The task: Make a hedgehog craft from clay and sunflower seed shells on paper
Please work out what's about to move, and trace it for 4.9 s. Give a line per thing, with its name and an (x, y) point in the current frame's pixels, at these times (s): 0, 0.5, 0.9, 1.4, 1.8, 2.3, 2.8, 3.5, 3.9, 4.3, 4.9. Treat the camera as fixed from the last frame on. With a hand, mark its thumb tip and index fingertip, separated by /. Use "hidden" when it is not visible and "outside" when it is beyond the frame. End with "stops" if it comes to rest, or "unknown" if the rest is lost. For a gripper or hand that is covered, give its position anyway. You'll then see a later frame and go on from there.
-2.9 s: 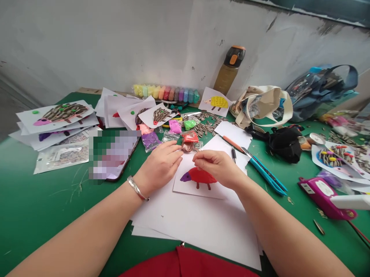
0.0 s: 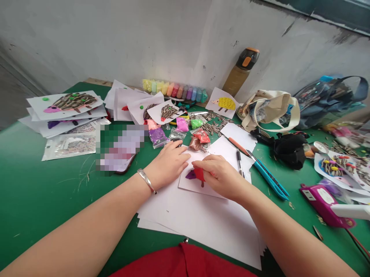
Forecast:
paper card with red clay hedgehog: (205, 175) (205, 175) (205, 175) (205, 175) (205, 175) (205, 175) (205, 175) (205, 175) (205, 175) (205, 175) (204, 182)
left hand: (187, 161)/(187, 164) (187, 161)/(188, 163) (188, 162)/(187, 163) (188, 161)/(187, 163) (186, 161)/(186, 165) (185, 160)/(187, 164) (188, 161)/(190, 159) (189, 158)/(194, 159) (188, 168)/(198, 170) (188, 165)/(196, 170) (192, 173)/(196, 175)
right hand: (207, 171)/(193, 174) (202, 176)/(187, 176) (206, 174)/(189, 173) (205, 174)/(188, 175) (204, 172)/(185, 170) (204, 172)/(186, 174) (228, 163)/(211, 160) (214, 161)/(206, 164) (214, 161)/(206, 164) (216, 159)/(210, 163) (219, 157)/(212, 158)

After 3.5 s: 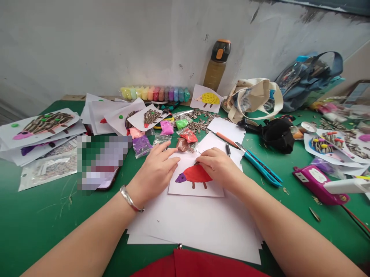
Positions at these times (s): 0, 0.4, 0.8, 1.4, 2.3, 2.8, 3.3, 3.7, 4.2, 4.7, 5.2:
paper card with red clay hedgehog: (197, 175) (197, 175) (197, 175) (195, 184) (199, 176) (197, 173) stops
striped sunflower seed shell: (197, 162) (197, 162) (198, 162) (197, 159) (196, 158) (189, 168) hidden hidden hidden hidden (191, 166)
left hand: (174, 163)/(181, 163) (175, 173)/(187, 173) (174, 170)/(184, 173) (179, 178)/(185, 179) (193, 187)/(189, 166) (195, 186)/(189, 167) (195, 186)/(189, 169) (196, 187)/(188, 169) (191, 187)/(186, 179) (190, 191)/(187, 178) (186, 185)/(187, 172)
right hand: (202, 160)/(196, 165) (203, 160)/(195, 164) (204, 159)/(198, 164) (203, 157)/(198, 159) (201, 158)/(198, 156) (194, 167)/(188, 169) (193, 168)/(189, 174) (192, 170)/(189, 176) (191, 173)/(193, 179) (192, 170)/(191, 178) (199, 163)/(196, 169)

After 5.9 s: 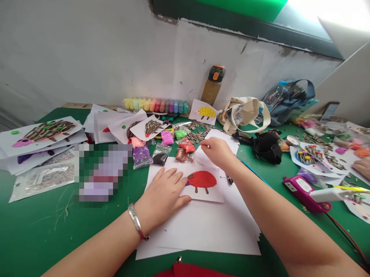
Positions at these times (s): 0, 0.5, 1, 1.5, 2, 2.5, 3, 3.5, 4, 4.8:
striped sunflower seed shell: hidden (197, 138) (191, 179) stops
striped sunflower seed shell: hidden hidden hidden hidden hidden hidden hidden (199, 137) (203, 152) (193, 182)
right hand: (205, 147)/(201, 151) (202, 141)/(199, 148) (196, 176)/(197, 184) (196, 176)/(199, 185) (196, 176)/(200, 186) (198, 177)/(198, 187) (203, 163)/(201, 169) (203, 141)/(201, 144) (204, 154)/(198, 153) (199, 182)/(193, 184)

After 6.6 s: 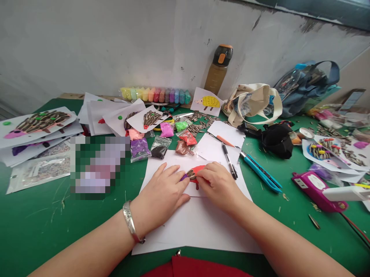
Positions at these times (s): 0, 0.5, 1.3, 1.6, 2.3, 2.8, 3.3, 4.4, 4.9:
striped sunflower seed shell: hidden hidden hidden (195, 126) (193, 168) stops
left hand: (189, 195)/(189, 185) (188, 195)/(190, 184) (189, 195)/(189, 181) (188, 196)/(188, 181) (189, 194)/(189, 181) (190, 195)/(189, 182) (190, 195)/(190, 179) (193, 193)/(190, 173) (191, 194)/(191, 172)
right hand: (199, 176)/(198, 184) (202, 174)/(199, 182) (205, 133)/(203, 136) (203, 131)/(199, 132) (200, 164)/(195, 168) (195, 166)/(193, 175) (201, 165)/(197, 171) (200, 165)/(197, 173) (212, 149)/(206, 152)

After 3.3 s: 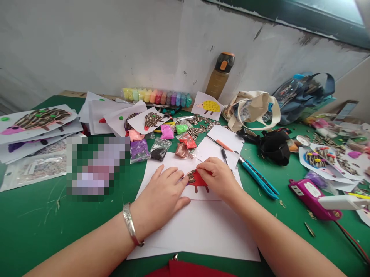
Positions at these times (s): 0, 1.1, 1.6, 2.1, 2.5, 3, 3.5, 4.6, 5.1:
striped sunflower seed shell: hidden hidden hidden (207, 136) (202, 163) (195, 173) stops
left hand: (188, 198)/(189, 182) (191, 197)/(189, 177) stops
right hand: (201, 169)/(196, 175) (199, 169)/(196, 176) (212, 153)/(205, 155) (212, 139)/(207, 141) (207, 162)/(202, 161) (200, 171)/(197, 174) (197, 173)/(195, 182) (209, 162)/(205, 168) (205, 134)/(203, 139)

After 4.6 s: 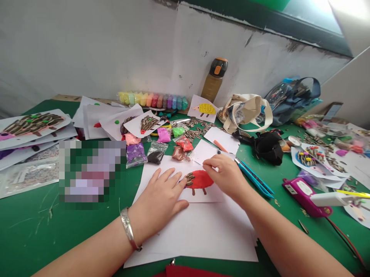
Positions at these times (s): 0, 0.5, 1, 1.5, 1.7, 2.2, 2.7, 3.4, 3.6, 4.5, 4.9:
striped sunflower seed shell: hidden hidden (193, 135) (199, 174) (197, 180) (194, 180) (193, 181) stops
right hand: (206, 164)/(202, 170) (202, 137)/(200, 141) (198, 136)/(195, 136) (204, 175)/(200, 175) (202, 180)/(193, 181) (199, 178)/(193, 179) (196, 179)/(192, 186) (199, 177)/(197, 185) (198, 178)/(196, 187) (198, 133)/(194, 137) (196, 138)/(191, 137)

